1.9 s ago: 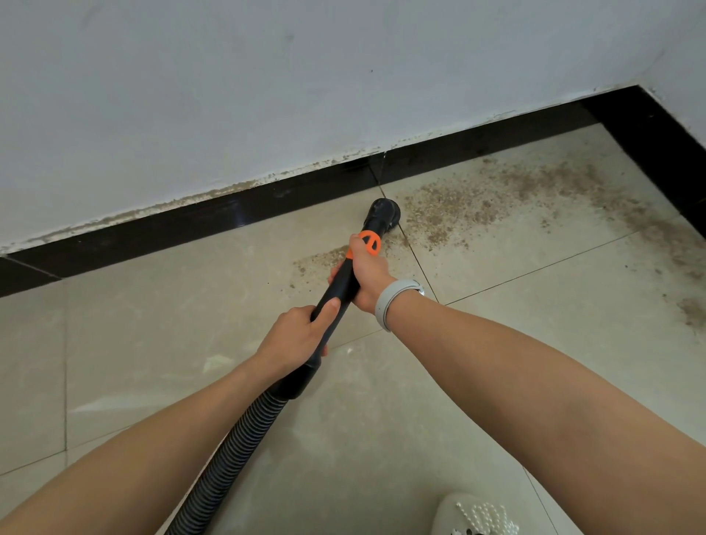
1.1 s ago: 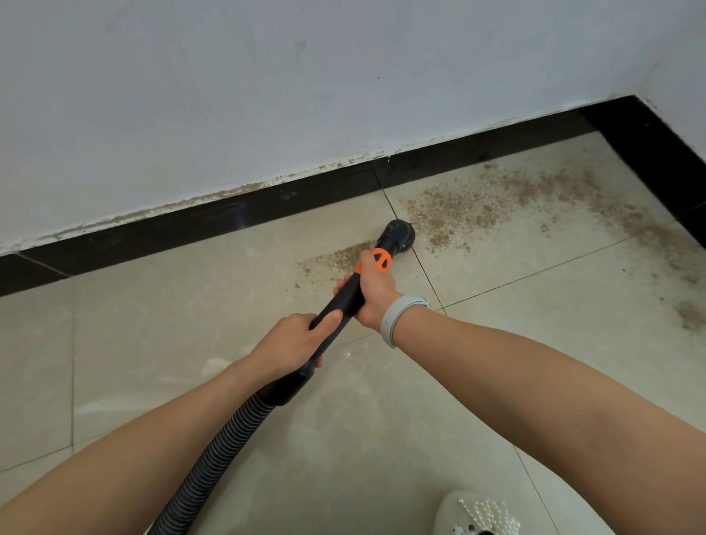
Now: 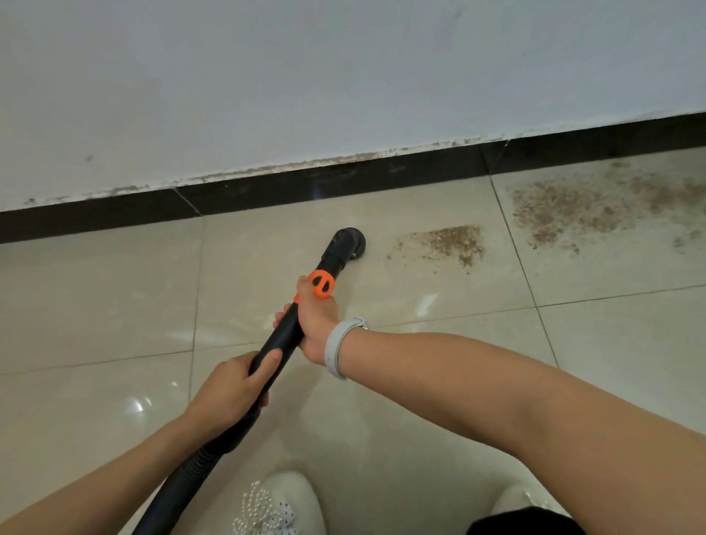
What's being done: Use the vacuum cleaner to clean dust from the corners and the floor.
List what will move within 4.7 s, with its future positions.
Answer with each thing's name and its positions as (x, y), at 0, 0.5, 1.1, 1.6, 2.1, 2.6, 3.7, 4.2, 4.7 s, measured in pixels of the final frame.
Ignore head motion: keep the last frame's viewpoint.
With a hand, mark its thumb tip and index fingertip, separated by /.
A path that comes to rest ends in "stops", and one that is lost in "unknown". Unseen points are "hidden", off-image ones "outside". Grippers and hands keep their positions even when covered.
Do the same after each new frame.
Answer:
black vacuum hose handle with orange ring and round brush: (297, 320) (331, 332) (354, 300) (394, 289) (434, 278) (445, 276) (333, 333) (401, 308) (421, 292)
left hand: (279, 347)/(270, 381) (312, 359)/(300, 389) (338, 322)/(325, 355) (378, 309)/(362, 342) (420, 295)/(399, 326) (431, 293)/(408, 321) (312, 360)/(296, 390) (385, 329)/(363, 357) (404, 308)/(383, 334)
right hand: (297, 283)/(295, 299) (335, 292)/(328, 313) (359, 264)/(354, 283) (398, 253)/(391, 272) (438, 241)/(430, 261) (452, 240)/(445, 259) (336, 295)/(331, 314) (409, 273)/(404, 292) (429, 257)/(423, 276)

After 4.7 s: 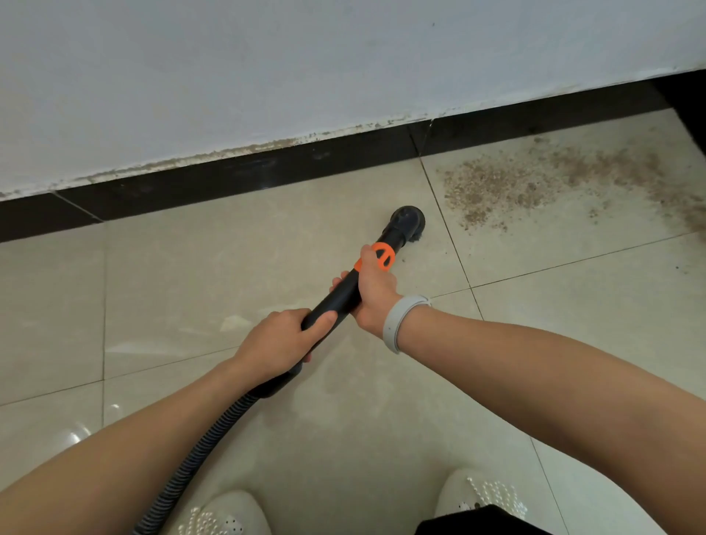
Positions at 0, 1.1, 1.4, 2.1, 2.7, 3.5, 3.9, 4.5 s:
black vacuum hose handle with orange ring and round brush: (351, 288) (360, 298) (376, 308) (364, 274) (373, 218) (234, 291) (232, 365) (296, 349)
left hand: (333, 307)/(315, 336) (340, 312)/(313, 339) (355, 323)/(329, 346) (346, 286)/(320, 313) (363, 229)/(330, 245) (216, 318)/(197, 351) (208, 394)/(187, 427) (276, 369)/(250, 396)
right hand: (358, 250)/(353, 269) (375, 264)/(365, 281) (394, 274)/(384, 292) (374, 241)/(367, 257) (382, 185)/(379, 203) (231, 256)/(232, 276) (238, 325)/(234, 346) (311, 307)/(305, 326)

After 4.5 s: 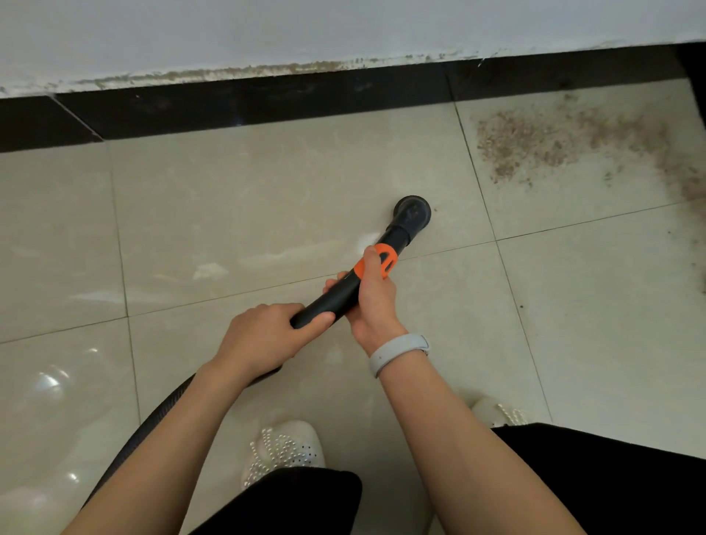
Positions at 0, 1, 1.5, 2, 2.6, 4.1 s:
black vacuum hose handle with orange ring and round brush: (346, 290) (468, 364) (513, 341) (452, 283) (391, 225) (516, 158)
left hand: (329, 308)/(299, 333) (451, 368)/(408, 367) (500, 344)/(450, 344) (432, 288)/(392, 300) (371, 234)/(342, 265) (514, 171)/(487, 201)
right hand: (361, 249)/(355, 268) (497, 338)/(484, 349) (537, 316)/(526, 328) (474, 258)/(462, 271) (405, 193)/(397, 211) (520, 126)/(515, 141)

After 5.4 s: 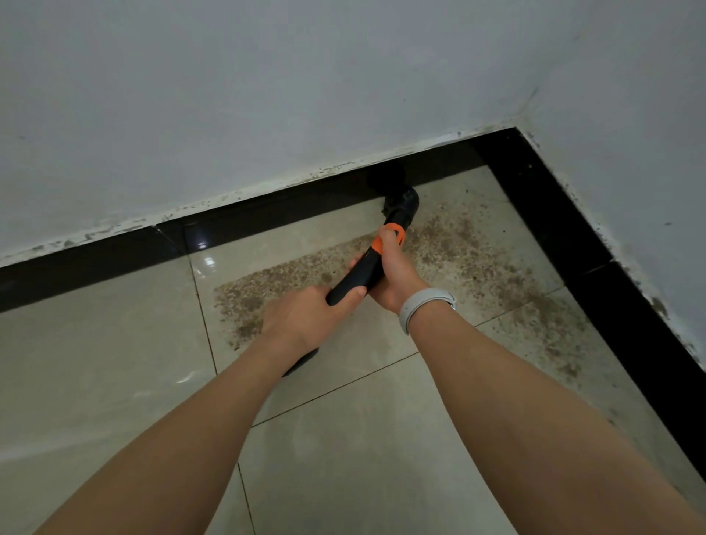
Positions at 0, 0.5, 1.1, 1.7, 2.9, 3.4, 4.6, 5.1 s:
black vacuum hose handle with orange ring and round brush: (370, 266) (422, 238) (458, 227) (460, 239) (98, 421) (102, 400) (186, 415) (208, 380)
left hand: (362, 285)/(331, 317) (420, 251)/(381, 281) (454, 245)/(417, 264) (456, 255)/(417, 275) (75, 458)/(68, 524) (78, 437)/(77, 487) (177, 449)/(156, 500) (197, 411)/(169, 454)
right hand: (372, 231)/(367, 248) (428, 206)/(420, 221) (467, 195)/(456, 211) (470, 205)/(458, 222) (89, 369)/(97, 395) (96, 354)/(104, 378) (180, 366)/(183, 391) (205, 334)/(210, 356)

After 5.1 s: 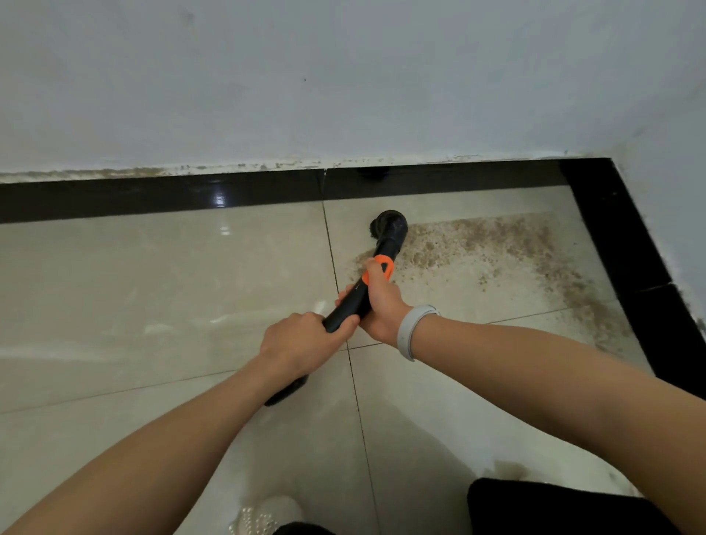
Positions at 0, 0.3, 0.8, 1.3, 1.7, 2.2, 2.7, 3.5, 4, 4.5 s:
black vacuum hose handle with orange ring and round brush: (360, 297) (379, 295) (433, 295) (480, 278) (519, 272) (554, 266) (575, 263) (563, 268) (556, 233) (452, 277)
left hand: (357, 315)/(323, 344) (374, 314)/(339, 342) (436, 316)/(400, 344) (483, 293)/(446, 319) (523, 284)/(483, 305) (562, 276)/(519, 292) (578, 276)/(533, 288) (561, 282)/(523, 276) (552, 248)/(518, 236) (445, 298)/(415, 304)
right hand: (360, 262)/(357, 280) (379, 263)/(373, 280) (430, 265)/(425, 282) (480, 249)/(474, 264) (522, 244)/(510, 258) (558, 238)/(549, 250) (580, 235)/(567, 249) (572, 239)/(557, 252) (566, 207)/(547, 223) (456, 246)/(447, 262)

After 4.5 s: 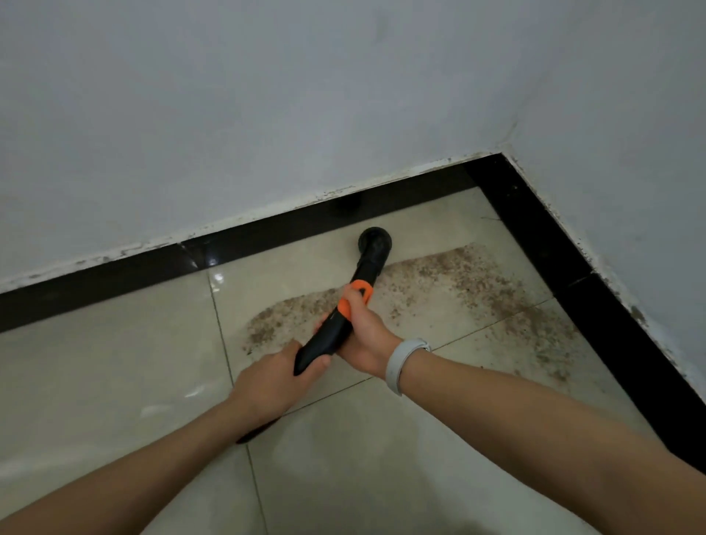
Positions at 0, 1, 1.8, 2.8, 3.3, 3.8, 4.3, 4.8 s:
black vacuum hose handle with orange ring and round brush: (336, 327) (170, 478) (163, 514) (155, 478) (179, 511) (185, 421) outside outside
left hand: (325, 356)/(302, 366) (152, 504)/outside outside (140, 516)/outside outside (177, 439)/(151, 490) outside outside
right hand: (337, 290)/(331, 310) (183, 413)/(184, 434) (177, 446)/(177, 468) (176, 422)/(172, 442) (202, 446)/(196, 469) (198, 370)/(197, 387) (199, 473)/(191, 492) (176, 516)/outside

